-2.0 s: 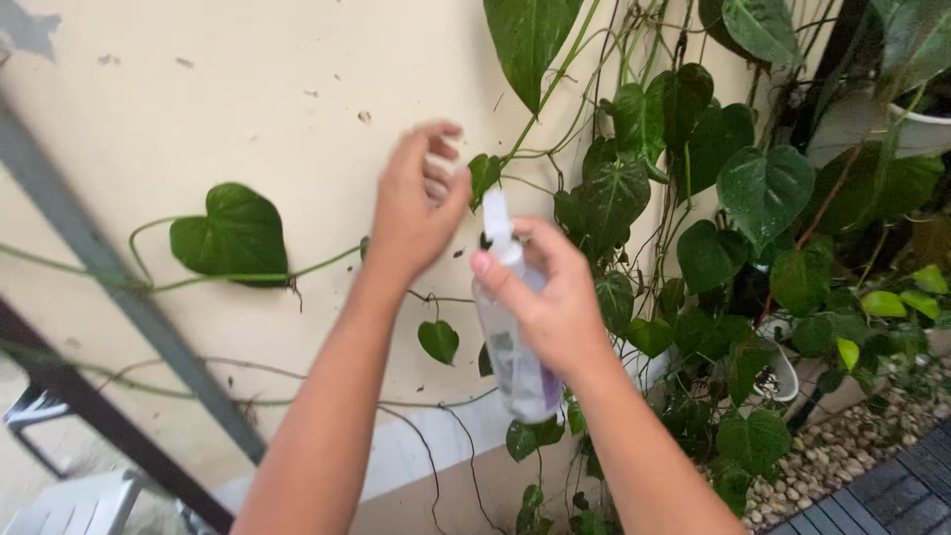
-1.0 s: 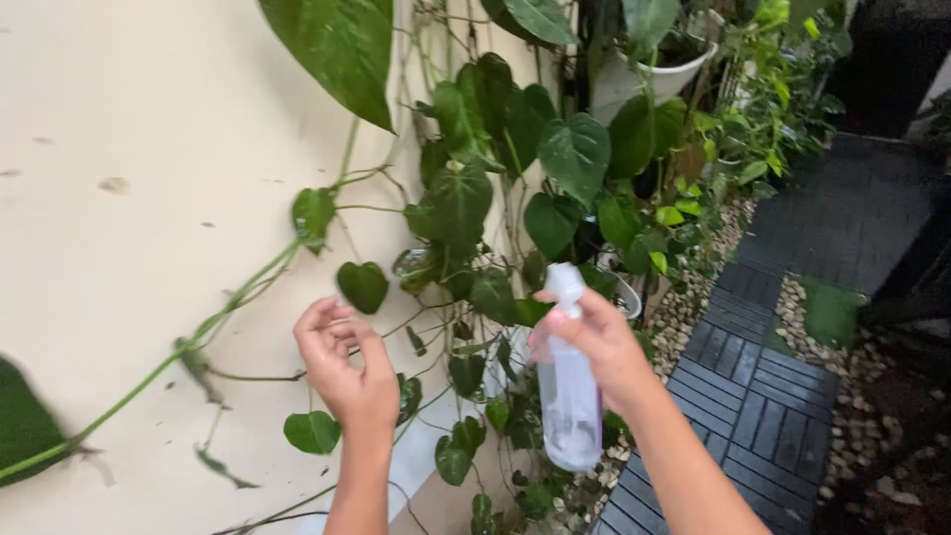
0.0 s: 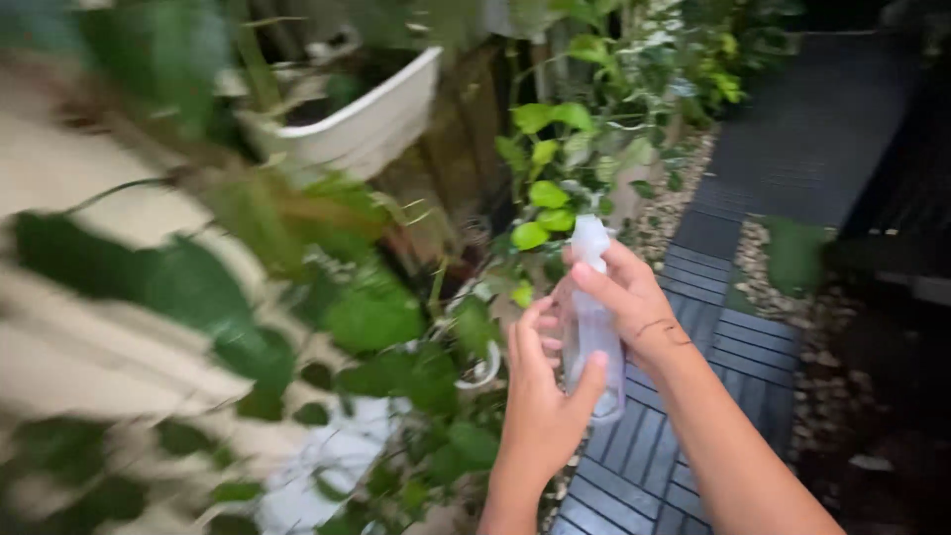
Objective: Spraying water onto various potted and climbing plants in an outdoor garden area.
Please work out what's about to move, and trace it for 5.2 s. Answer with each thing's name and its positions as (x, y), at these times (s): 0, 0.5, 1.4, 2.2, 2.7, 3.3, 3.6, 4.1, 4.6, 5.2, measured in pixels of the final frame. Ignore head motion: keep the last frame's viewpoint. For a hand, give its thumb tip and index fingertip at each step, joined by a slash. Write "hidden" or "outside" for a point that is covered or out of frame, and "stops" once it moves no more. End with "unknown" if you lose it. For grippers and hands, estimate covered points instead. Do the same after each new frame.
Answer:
clear spray bottle with purple label: (593, 324) (625, 199) (761, 75) (767, 44) (746, 62) (738, 11) outside outside outside outside
left hand: (600, 363)/(558, 305) (662, 229)/(586, 176) (702, 99)/(665, 78) (729, 70)/(714, 62) (773, 66)/(740, 72) (763, 19)/(719, 31) outside/(678, 3) outside outside outside
right hand: (576, 271)/(567, 260) (614, 163)/(611, 162) (755, 48)/(742, 53) (766, 22)/(751, 33) (728, 48)/(719, 58) outside outside outside outside outside

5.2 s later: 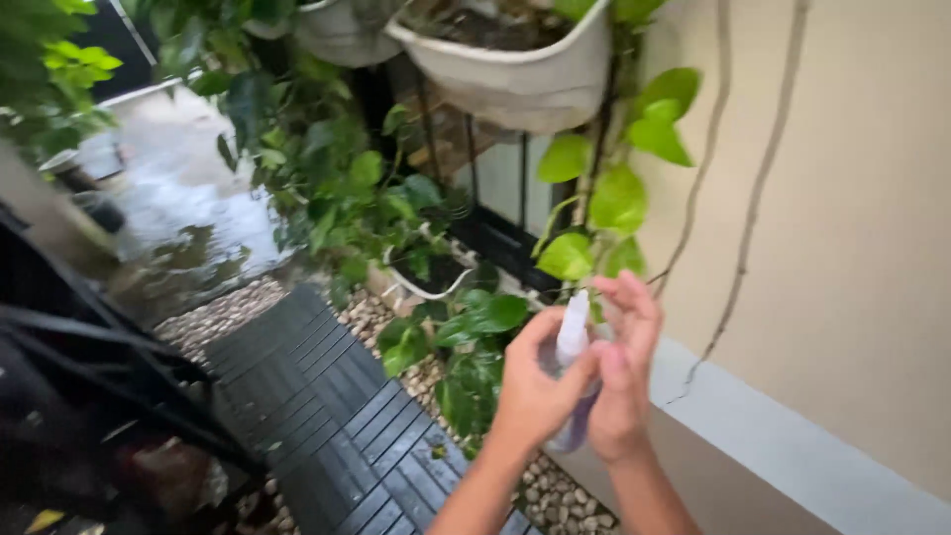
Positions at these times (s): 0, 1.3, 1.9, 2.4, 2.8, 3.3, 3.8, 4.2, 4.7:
clear spray bottle with purple label: (572, 374) (630, 228) (527, 333) (520, 491) outside outside outside hidden hidden
left hand: (603, 350)/(590, 336) (667, 167)/(639, 148) (562, 299)/(553, 289) (553, 457)/(545, 444) (674, 531)/(671, 509) outside outside outside unknown
right hand: (607, 350)/(627, 276) (677, 185)/(683, 151) (639, 250)/(653, 227) (635, 422)/(629, 418) outside/(674, 530) outside outside unknown

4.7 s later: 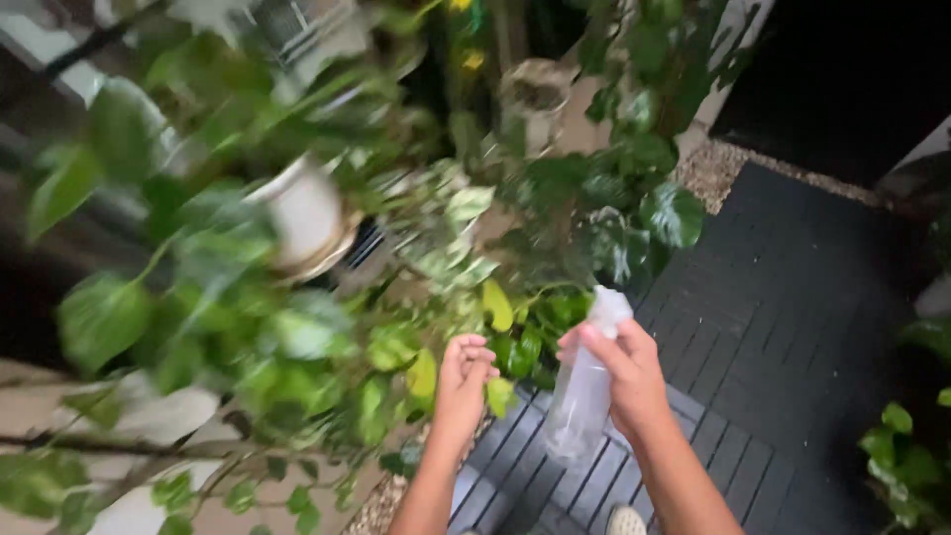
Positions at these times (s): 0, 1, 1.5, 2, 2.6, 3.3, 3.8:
clear spray bottle with purple label: (584, 379) (812, 119) (868, 21) outside outside outside outside
left hand: (483, 355)/(481, 341) (633, 132)/(630, 124) (676, 57)/(670, 51) outside outside outside outside
right hand: (580, 337)/(574, 323) (815, 81)/(787, 93) outside/(834, 10) outside outside outside outside

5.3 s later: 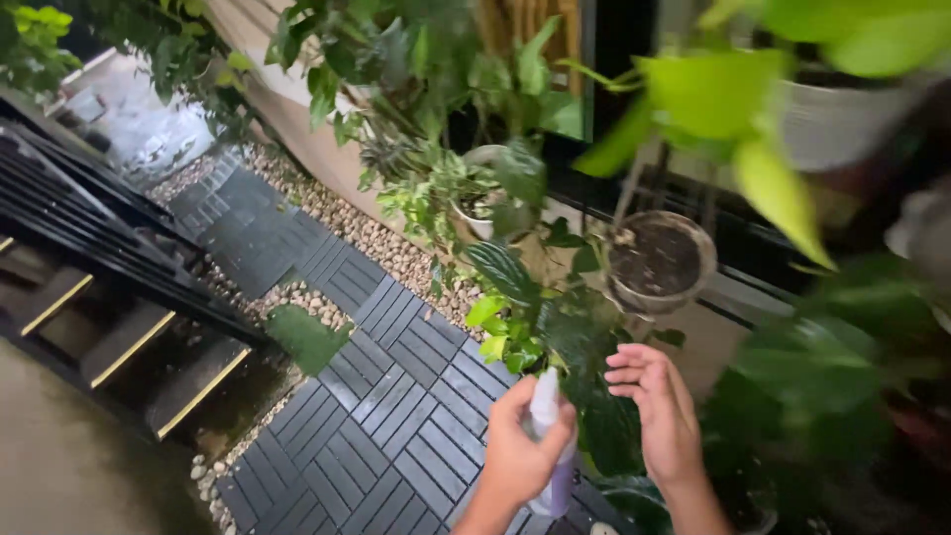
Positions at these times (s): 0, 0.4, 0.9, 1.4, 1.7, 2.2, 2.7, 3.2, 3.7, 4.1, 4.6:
clear spray bottle with purple label: (550, 446) (444, 334) (391, 262) (370, 238) (362, 230) (320, 230) (298, 204) (246, 153) (199, 106) outside outside
left hand: (574, 415)/(566, 405) (463, 305)/(457, 296) (409, 236)/(406, 231) (391, 209)/(388, 207) (386, 204)/(382, 202) (344, 200)/(346, 195) (294, 162)/(309, 173) (235, 177)/(265, 137) (217, 128)/(256, 103) (105, 58)/outside outside
right hand: (660, 364)/(621, 350) (579, 309)/(561, 303) (476, 284)/(473, 280) (432, 237)/(432, 233) (398, 237)/(403, 233) (359, 236)/(369, 233) (310, 186)/(332, 173) (241, 125)/(264, 119) (155, 69)/(172, 54) outside outside

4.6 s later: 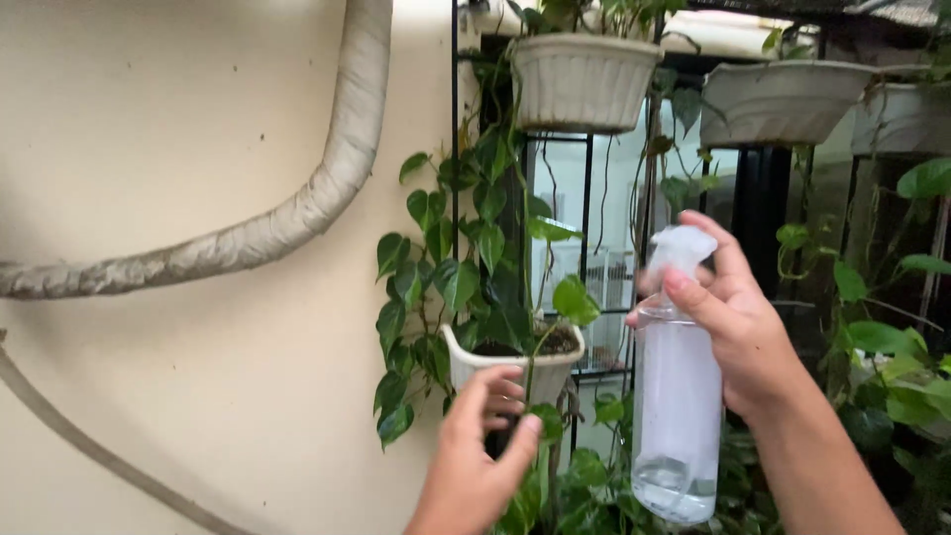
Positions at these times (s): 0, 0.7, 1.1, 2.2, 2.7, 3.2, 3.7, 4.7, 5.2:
clear spray bottle with purple label: (678, 380) (677, 196) (688, 95) (744, 151) (807, 284) (856, 469) outside outside outside
left hand: (537, 427)/(518, 374) (487, 193)/(476, 161) (511, 88)/(494, 55) (578, 103)/(574, 66) (654, 185)/(658, 147) (753, 470)/(740, 422) outside/(808, 511) outside outside
right hand: (672, 271)/(674, 220) (676, 95)/(682, 47) (709, 2)/outside (763, 63)/(761, 46) (834, 191)/(845, 153) (845, 367)/(853, 324) (834, 458)/(846, 401) outside outside

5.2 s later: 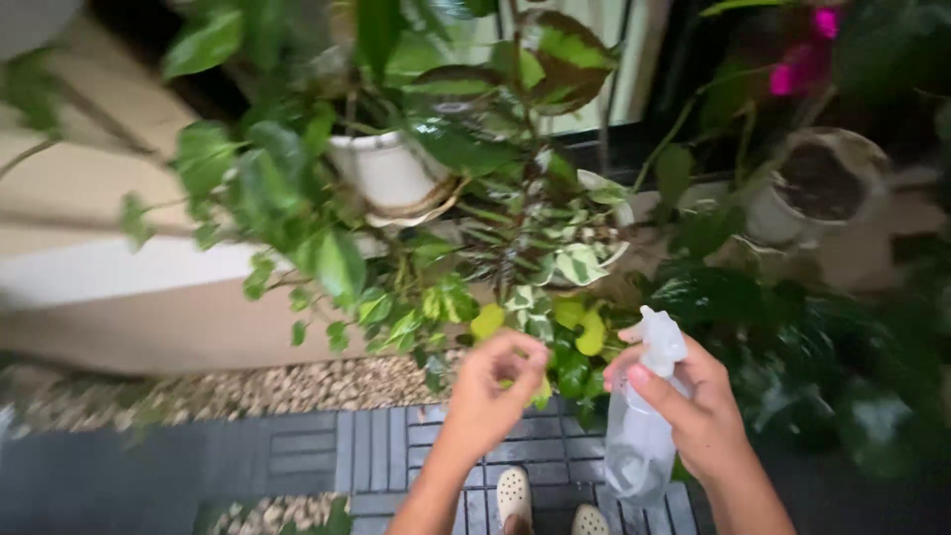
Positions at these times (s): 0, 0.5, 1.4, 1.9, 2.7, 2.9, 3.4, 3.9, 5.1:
clear spray bottle with purple label: (645, 409) (669, 416) (697, 420) (691, 457) (792, 492) (804, 515) outside outside outside
left hand: (542, 360)/(536, 343) (552, 252)/(525, 224) (532, 333)/(520, 331) (516, 355)/(520, 347) outside/(776, 494) outside/(800, 520) outside outside outside
right hand: (636, 373)/(628, 339) (665, 369)/(648, 344) (651, 378)/(634, 371) (642, 416)/(628, 410) (802, 445)/(793, 414) (827, 465)/(840, 414) outside outside outside

